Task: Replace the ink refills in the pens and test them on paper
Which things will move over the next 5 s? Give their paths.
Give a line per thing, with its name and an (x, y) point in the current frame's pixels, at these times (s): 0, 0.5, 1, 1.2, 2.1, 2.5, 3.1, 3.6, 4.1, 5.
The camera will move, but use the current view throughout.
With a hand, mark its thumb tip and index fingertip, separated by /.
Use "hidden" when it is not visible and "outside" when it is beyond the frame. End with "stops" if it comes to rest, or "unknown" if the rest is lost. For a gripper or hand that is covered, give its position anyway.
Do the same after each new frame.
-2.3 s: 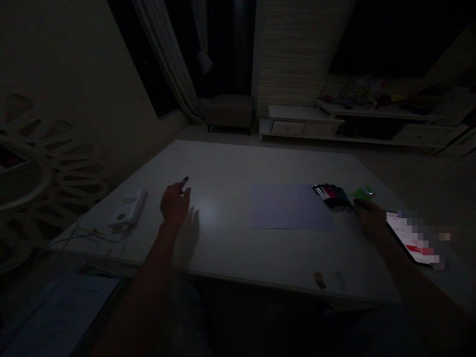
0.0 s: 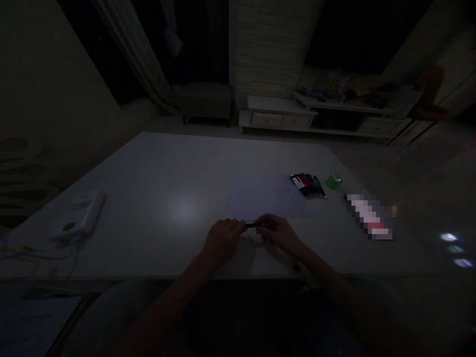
purple click pen: (247, 225) (249, 228) (251, 228) (250, 228) (229, 227) hidden hidden hidden (233, 234) (229, 239)
thin ink refill: hidden hidden hidden hidden (241, 225) (249, 235) (255, 243) (270, 238) stops
left hand: (244, 230)/(244, 229) (245, 233)/(247, 231) (242, 234)/(250, 226) (244, 234)/(250, 227) (228, 232)/(231, 231) (238, 241)/(242, 238) (237, 248)/(242, 245) (234, 245)/(239, 243) (235, 244)/(249, 237) (228, 246)/(234, 236)
right hand: (258, 224)/(258, 230) (258, 226)/(258, 232) (260, 226)/(259, 233) (260, 226)/(259, 231) (266, 230)/(266, 226) (258, 236)/(257, 235) (266, 242)/(264, 239) (281, 240)/(281, 241) (290, 230)/(289, 229) (289, 242)/(286, 237)

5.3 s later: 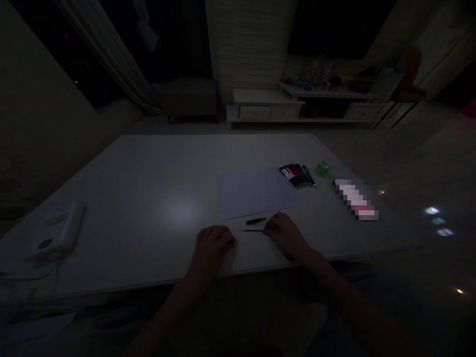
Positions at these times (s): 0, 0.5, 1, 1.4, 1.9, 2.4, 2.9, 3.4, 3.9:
thin ink refill: (255, 231) (250, 233) (245, 236) (246, 238) (244, 227) stops
left hand: (231, 242)/(233, 239) (232, 236)/(233, 234) (236, 240)/(238, 236) (239, 244)/(244, 239) (233, 234)/(235, 232) stops
right hand: (266, 231)/(266, 231) (264, 232)/(262, 234) (256, 236)/(255, 238) (254, 237)/(252, 239) (263, 226)/(261, 224) (261, 225)/(259, 226) (260, 224)/(256, 224) stops

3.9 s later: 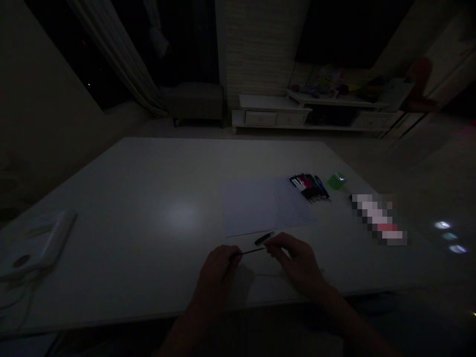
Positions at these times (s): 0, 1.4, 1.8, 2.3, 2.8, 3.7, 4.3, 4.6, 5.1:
purple click pen: (235, 256) (233, 253) (234, 253) (246, 256) (252, 251) (250, 257) stops
black pen grip section: (264, 238) (274, 239) (273, 240) hidden hidden hidden hidden hidden hidden
left hand: (237, 258)/(241, 256) (236, 256)/(238, 253) (237, 256)/(240, 253) (245, 262)/(249, 250) (249, 258)/(252, 252) (246, 263)/(249, 255) (245, 261)/(248, 252) (245, 263)/(248, 254) (253, 264)/(252, 238)
right hand: (271, 248)/(266, 248) (279, 243)/(277, 239) (279, 244)/(276, 240) (264, 258)/(261, 254) (260, 245)/(261, 259) (262, 251)/(268, 267) (262, 249)/(268, 266) (262, 243)/(272, 268) (260, 263)/(250, 252)

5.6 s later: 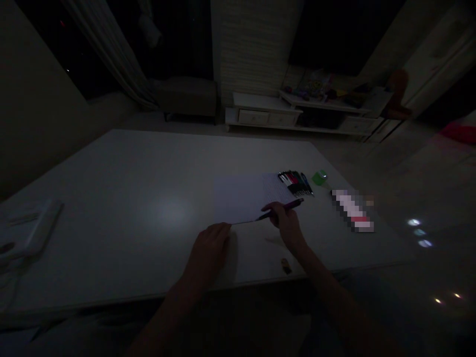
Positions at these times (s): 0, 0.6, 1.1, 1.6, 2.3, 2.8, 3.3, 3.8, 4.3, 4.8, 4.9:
purple click pen: (281, 209) (293, 207) (287, 209) (271, 205) (259, 211) (261, 211) (269, 207) (261, 213) (260, 214) (258, 200) (263, 198)
right hand: (272, 206)/(264, 213) (305, 193)/(301, 211) (301, 192)/(295, 211) (269, 197)/(258, 205) (245, 214)/(244, 220) (246, 213)/(244, 220) (257, 203)/(250, 211) (245, 214)/(243, 219) (245, 215)/(244, 222) (254, 206)/(260, 188) (260, 206)/(261, 186)

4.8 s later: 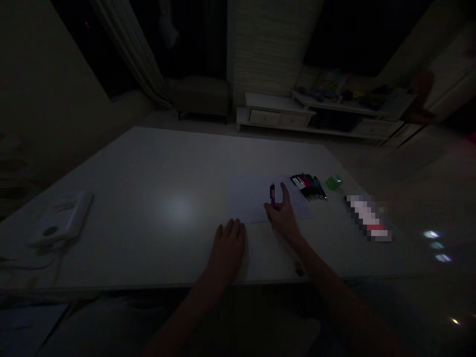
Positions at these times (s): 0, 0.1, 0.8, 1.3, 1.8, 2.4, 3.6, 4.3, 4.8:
purple click pen: (272, 200) (278, 199) (305, 186) hidden hidden hidden hidden hidden hidden
bunch of assorted pens: (308, 186) (308, 186) (308, 186) (308, 186) (308, 181) (309, 178) (197, 209) (156, 179) (157, 189)
left hand: (238, 240)/(244, 226) (237, 240)/(244, 226) (230, 229)/(235, 217) (233, 227)/(237, 214) (188, 205)/(187, 191) (203, 216)/(203, 200) (215, 207)/(222, 204) (170, 183)/(149, 181) (179, 187)/(153, 182)
right hand: (268, 206)/(274, 188) (275, 207)/(276, 187) (303, 191)/(302, 185) (322, 184)/(321, 184) (303, 183)/(317, 178) (301, 187)/(311, 184) unknown

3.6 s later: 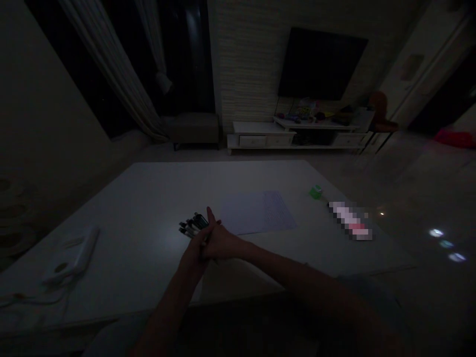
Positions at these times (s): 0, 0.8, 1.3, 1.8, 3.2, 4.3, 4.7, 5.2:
bunch of assorted pens: (196, 228) (160, 208) (161, 217) (159, 220) (165, 220) stops
red click pen: hidden hidden hidden hidden (161, 206) (247, 237) stops
left hand: (212, 227)/(218, 224) (172, 211)/(152, 211) (180, 214)/(156, 212) (158, 209)/(149, 211) (172, 221)/(167, 227) (244, 241)/(244, 240) stops

